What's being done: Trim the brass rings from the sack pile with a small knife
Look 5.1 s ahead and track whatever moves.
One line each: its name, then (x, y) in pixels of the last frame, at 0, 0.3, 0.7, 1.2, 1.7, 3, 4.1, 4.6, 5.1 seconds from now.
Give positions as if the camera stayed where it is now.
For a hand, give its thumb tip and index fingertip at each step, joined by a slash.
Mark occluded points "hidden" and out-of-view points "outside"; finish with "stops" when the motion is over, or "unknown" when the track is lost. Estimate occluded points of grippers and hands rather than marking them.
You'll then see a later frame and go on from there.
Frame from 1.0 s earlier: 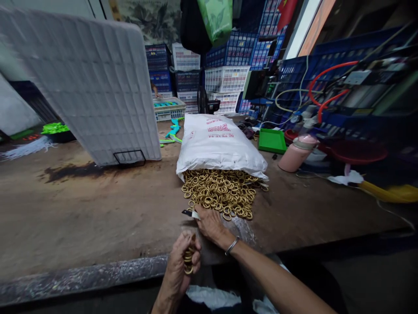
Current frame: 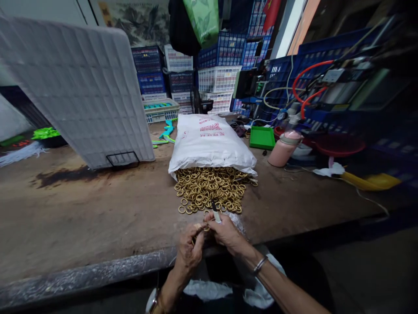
small knife with white handle: (216, 214) (218, 217) (217, 217) (216, 216) (208, 229) (206, 214) (214, 225) (222, 225) (231, 224)
brass ring: hidden (208, 213) (208, 213) (208, 213) (208, 213) hidden (217, 230) (219, 232) (221, 234)
left hand: (207, 234)/(209, 226) (208, 228)/(210, 237) (208, 228)/(210, 238) (204, 229)/(204, 237) (201, 226)/(200, 233) (219, 262)/(221, 267) unknown
right hand: (207, 222)/(206, 221) (208, 223)/(209, 227) (209, 224)/(210, 228) (208, 222)/(208, 229) (214, 238)/(208, 238) (212, 220)/(210, 213) (217, 232)/(216, 225) (219, 229)/(218, 222) (224, 226)/(223, 229)

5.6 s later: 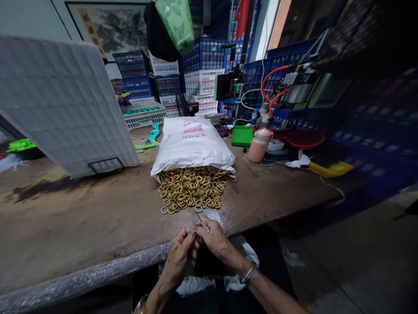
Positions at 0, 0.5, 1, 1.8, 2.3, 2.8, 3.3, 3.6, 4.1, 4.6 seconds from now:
small knife with white handle: (203, 224) (207, 221) (200, 234) (193, 211) (202, 216) (199, 217) (203, 221) (194, 229) (197, 214) (195, 207)
left hand: (195, 231)/(196, 242) (197, 233)/(198, 240) (198, 229)/(198, 237) (186, 230)/(189, 230) (188, 223)/(188, 221) (191, 224)/(192, 233) (189, 224)/(189, 232) (188, 224)/(188, 231) (185, 229)/(187, 239) (180, 227)/(184, 226)
right hand: (197, 227)/(198, 233) (202, 226)/(203, 234) (209, 242)/(202, 238) (203, 215)/(199, 210) (195, 221)/(197, 226) (193, 220)/(195, 228) (197, 222)/(197, 228) (202, 236)/(195, 233) (206, 220)/(201, 216) (201, 210)/(198, 208)

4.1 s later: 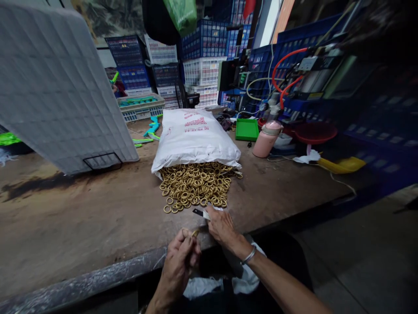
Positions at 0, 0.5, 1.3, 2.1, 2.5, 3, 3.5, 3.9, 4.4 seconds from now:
small knife with white handle: (202, 214) (200, 206) (205, 217) (206, 216) (197, 229) (201, 215) (204, 206) (203, 214) (193, 220)
left hand: (192, 233)/(194, 243) (186, 229)/(190, 228) (190, 228)/(190, 236) (189, 227)/(190, 236) (189, 228)/(190, 234) (190, 236)/(193, 246) (183, 230)/(187, 233) (188, 227)/(192, 227) (192, 231)/(194, 232)
right hand: (212, 220)/(206, 215) (206, 209)/(203, 207) (195, 221)/(198, 228) (199, 222)/(198, 230) (205, 238)/(198, 236) (210, 222)/(205, 218) (211, 209)/(208, 207) (190, 219)/(193, 226) (190, 222)/(195, 228)

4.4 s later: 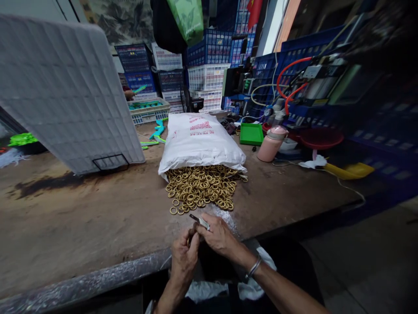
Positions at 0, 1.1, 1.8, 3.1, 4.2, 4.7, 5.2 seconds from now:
small knife with white handle: (201, 222) (200, 233) (213, 204) (204, 220) (205, 222) (198, 231) (208, 206)
left hand: (200, 232)/(202, 233) (196, 229)/(196, 236) (195, 233)/(199, 242) (199, 230)/(200, 231) (197, 230)/(198, 239) (197, 231)/(197, 239) (191, 230)/(194, 237)
right hand: (197, 223)/(202, 230) (211, 241)/(203, 237) (217, 209)/(215, 205) (199, 221)/(202, 226) (200, 222)/(204, 231) (208, 238)/(201, 233) (210, 209)/(210, 206)

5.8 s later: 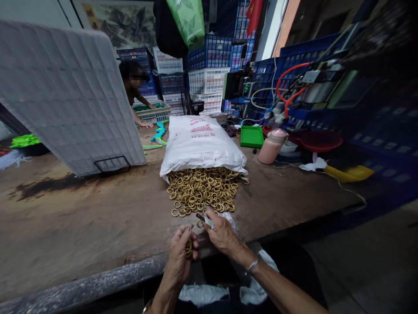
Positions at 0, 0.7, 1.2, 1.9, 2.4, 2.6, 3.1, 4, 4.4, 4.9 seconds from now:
small knife with white handle: (205, 220) (206, 224) (209, 226) (200, 234) (204, 213) (203, 213) (200, 221) (204, 223) (203, 223) (199, 233)
brass ring: (200, 224) (198, 234) (198, 231) (195, 236) hidden hidden hidden hidden hidden hidden
brass ring: hidden (206, 215) (206, 215) (206, 215) (203, 220) (201, 222) (198, 227) (194, 233) (194, 236) (191, 236)
left hand: (192, 228)/(193, 229) (198, 230)/(198, 240) (194, 230)/(194, 238) (195, 232)/(195, 240) (186, 232)/(190, 241) (186, 233)/(190, 233) (189, 230)/(189, 230) (196, 232)/(195, 240) (193, 233)/(192, 241) (190, 232)/(191, 241)
right hand: (205, 223)/(202, 220) (199, 225)/(202, 233) (203, 225)/(203, 233) (210, 245)/(203, 238) (210, 219)/(209, 213) (209, 217)/(209, 213) (202, 225)/(200, 221) (197, 227)/(199, 234) (197, 227)/(197, 235) (203, 237)/(200, 241)

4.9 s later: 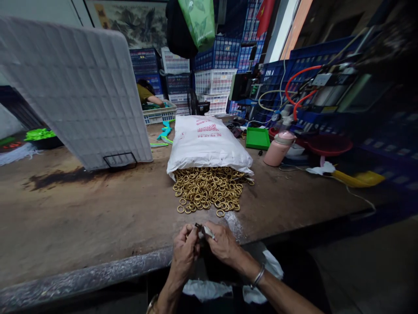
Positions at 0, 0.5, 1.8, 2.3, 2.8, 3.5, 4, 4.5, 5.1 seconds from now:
small knife with white handle: (204, 229) (217, 216) (219, 223) (216, 223) (216, 221) (211, 226) (209, 223) (215, 205) (214, 211)
brass ring: (199, 231) (223, 261) hidden hidden hidden hidden hidden hidden hidden
brass ring: (220, 213) hidden (212, 226) (209, 228) (208, 229) (204, 227) (204, 229) (199, 229) (194, 243)
left hand: (198, 227)/(197, 236) (218, 257)/(217, 266) (210, 236)/(209, 240) (211, 230)/(214, 233) (207, 227)/(208, 238) (203, 225)/(202, 232) (203, 228)/(202, 236) (199, 226)/(200, 225) (197, 225)/(198, 227)
right hand: (208, 234)/(205, 237) (224, 221)/(220, 219) (215, 223)/(216, 226) (210, 224)/(216, 232) (211, 223)/(212, 230) (211, 229)/(210, 234) (220, 231)/(213, 227) (218, 210)/(219, 205) (219, 215)/(216, 214)

